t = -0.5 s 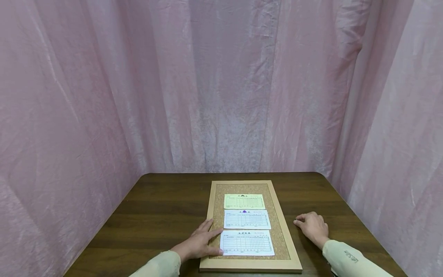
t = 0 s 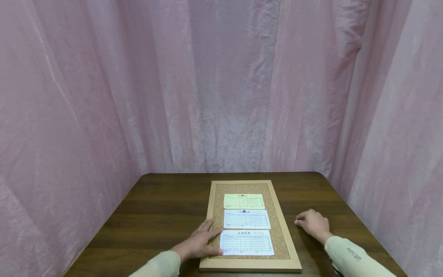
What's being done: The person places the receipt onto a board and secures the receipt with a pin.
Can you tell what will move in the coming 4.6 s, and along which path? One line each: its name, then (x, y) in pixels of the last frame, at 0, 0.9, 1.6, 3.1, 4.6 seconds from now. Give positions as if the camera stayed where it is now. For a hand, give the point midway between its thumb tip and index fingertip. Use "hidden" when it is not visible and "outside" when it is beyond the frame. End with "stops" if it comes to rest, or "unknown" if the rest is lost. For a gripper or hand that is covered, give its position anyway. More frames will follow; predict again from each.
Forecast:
small white push pin: hidden (295, 216) (295, 207) (291, 205) (274, 212)
right hand: (293, 220) (292, 215) (292, 205) (288, 205) (271, 211)

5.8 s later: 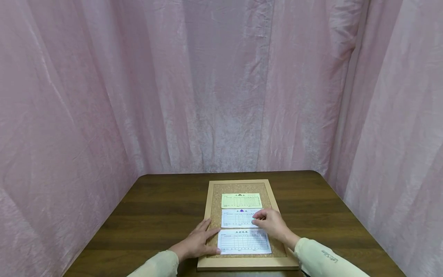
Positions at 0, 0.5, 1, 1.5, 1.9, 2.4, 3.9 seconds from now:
small white push pin: (253, 219) (248, 222) (245, 223) (243, 225) (242, 226) stops
right hand: (250, 220) (245, 222) (243, 224) (241, 226) (240, 226) (238, 227) (237, 231)

